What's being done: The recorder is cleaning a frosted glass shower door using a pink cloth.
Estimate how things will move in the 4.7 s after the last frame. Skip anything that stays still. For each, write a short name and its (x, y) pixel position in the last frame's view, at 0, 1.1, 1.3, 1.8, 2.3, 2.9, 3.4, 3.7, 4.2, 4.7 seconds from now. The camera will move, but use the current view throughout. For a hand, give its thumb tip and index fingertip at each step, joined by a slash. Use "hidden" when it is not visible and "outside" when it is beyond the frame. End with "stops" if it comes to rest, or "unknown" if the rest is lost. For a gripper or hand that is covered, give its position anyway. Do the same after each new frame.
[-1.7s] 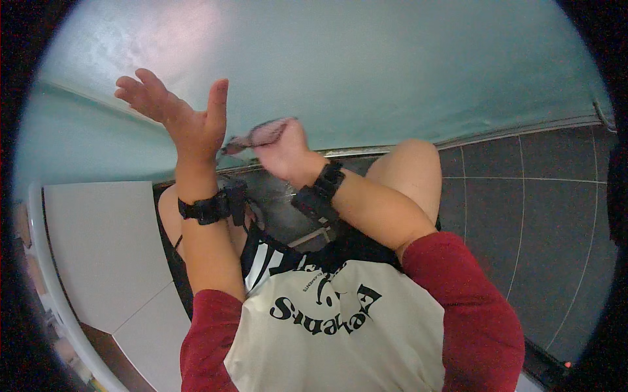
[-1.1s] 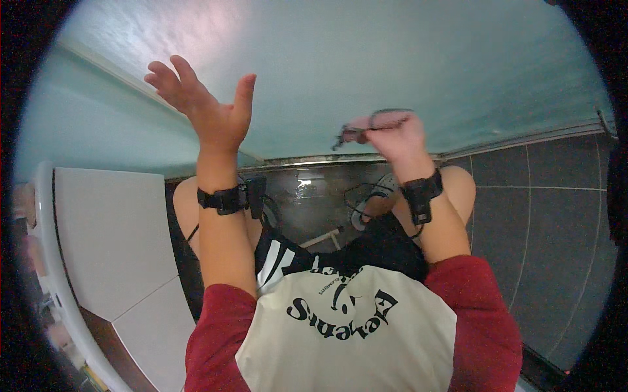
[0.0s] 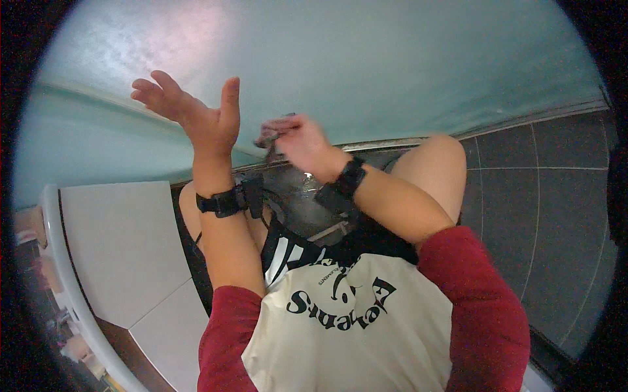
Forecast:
pink cleaning cloth: (274, 130) (270, 121) (322, 133) (470, 89) (332, 93) (418, 95) (350, 106) (268, 128) (470, 99) (375, 80)
left hand: (240, 81)/(153, 74) (228, 80)/(143, 81) (232, 84)/(147, 81) (213, 86)/(134, 94) (214, 92)/(144, 99) (213, 84)/(140, 94) (203, 95)/(137, 103) unknown
right hand: (278, 119)/(274, 123) (291, 130)/(288, 115) (316, 134)/(311, 120) (496, 85)/(491, 84) (348, 82)/(348, 89) (433, 78)/(431, 73) (363, 86)/(349, 101) (282, 111)/(277, 125) (493, 92)/(480, 88) (364, 73)/(357, 82)

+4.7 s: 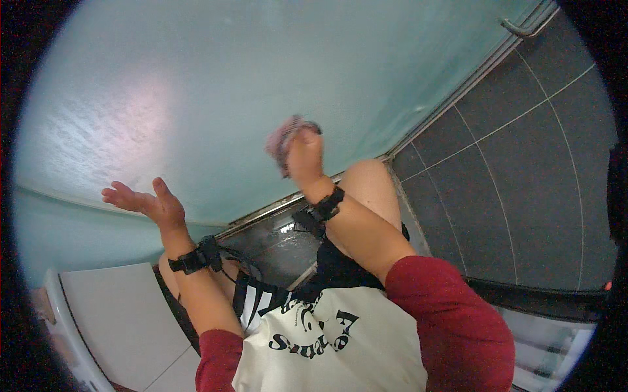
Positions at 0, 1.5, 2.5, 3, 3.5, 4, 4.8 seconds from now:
pink cleaning cloth: (287, 137) (192, 162) hidden hidden hidden hidden hidden
left hand: (158, 176)/(112, 182) (170, 179)/(133, 170) (184, 163)/(149, 156) (186, 163)/(152, 155) (193, 155)/(155, 148) (271, 134)/(235, 123) (340, 134)/(308, 120)
right hand: (276, 133)/(273, 143) (193, 136)/(200, 155) unknown

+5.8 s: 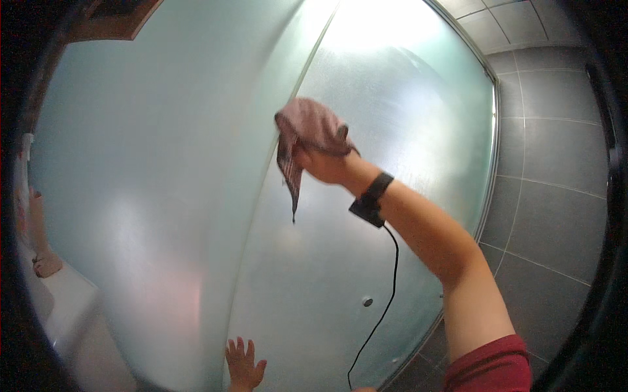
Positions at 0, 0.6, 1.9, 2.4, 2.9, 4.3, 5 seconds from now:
pink cleaning cloth: (309, 130) (268, 294) (311, 167) (418, 198) (405, 309) (203, 221) (203, 207)
left hand: (265, 360)/(248, 340) (244, 351)/(228, 327) (326, 178)/(316, 172) (424, 218)/(418, 208) (397, 324)/(407, 310) (198, 239)/(205, 227) (204, 229)/(210, 220)
right hand: (296, 142)/(287, 130) (256, 293)/(254, 291) (272, 383)/(267, 380) (266, 385)/(260, 383) (265, 387)/(258, 385) outside outside

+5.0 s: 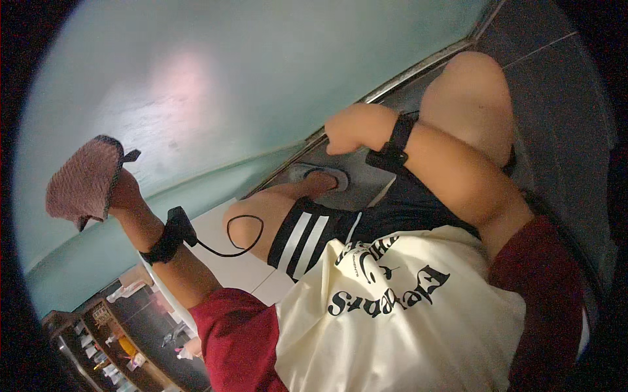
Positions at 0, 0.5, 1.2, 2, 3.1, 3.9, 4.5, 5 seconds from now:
pink cleaning cloth: (86, 179) (122, 120) (138, 101) (125, 191) (138, 163) (155, 162) (245, 124) (204, 144)
left hand: (105, 157)/(95, 156) (134, 132)/(122, 115) (166, 87)/(154, 72) (119, 172)/(124, 164) (161, 129)/(163, 128) (147, 135)/(128, 157) (245, 91)/(231, 93) (251, 125)/(244, 127)
right hand: (338, 147)/(344, 140) (329, 144)/(346, 137) (325, 129)/(339, 121) (310, 142)/(324, 134) (316, 140)/(326, 134) (286, 131)/(267, 129) (286, 93)/(274, 52) (286, 89)/(274, 52)

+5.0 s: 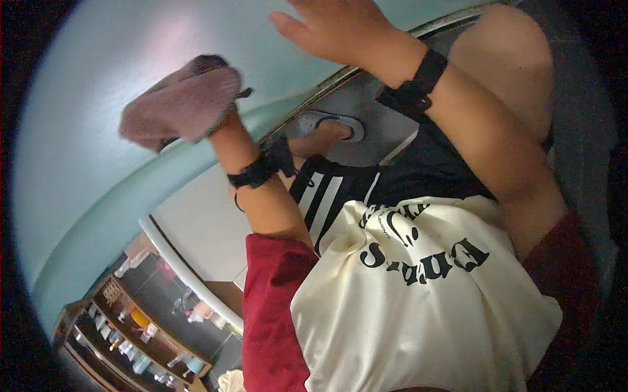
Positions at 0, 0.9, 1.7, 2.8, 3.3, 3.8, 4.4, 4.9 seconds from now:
pink cleaning cloth: (182, 105) (226, 35) (159, 132) (178, 107) (170, 131) (192, 85) (240, 60) (148, 113)
left hand: (241, 71)/(233, 74) (283, 14)/(269, 2) (182, 99)/(167, 94) (201, 90)/(182, 83) (192, 111)/(187, 106) (262, 50)/(250, 41) (274, 40)/(263, 28) (187, 71)/(169, 88)
right hand: (281, 17)/outside (277, 25)/outside (289, 8)/outside (301, 14)/outside outside (293, 9)/outside (309, 9)/outside outside

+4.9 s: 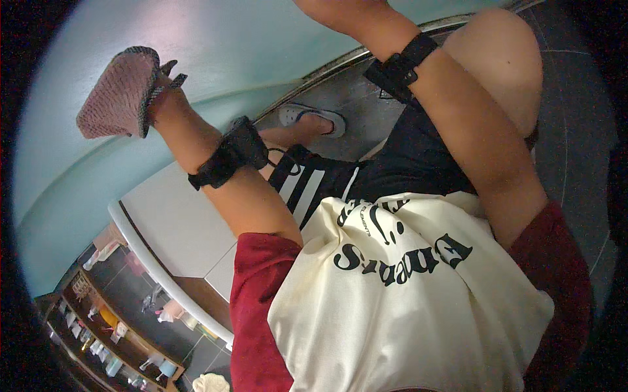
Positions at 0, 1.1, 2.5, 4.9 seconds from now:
left hand: (164, 52)/(144, 69) (119, 31)/(97, 37) unknown
right hand: outside outside (324, 7)/outside outside

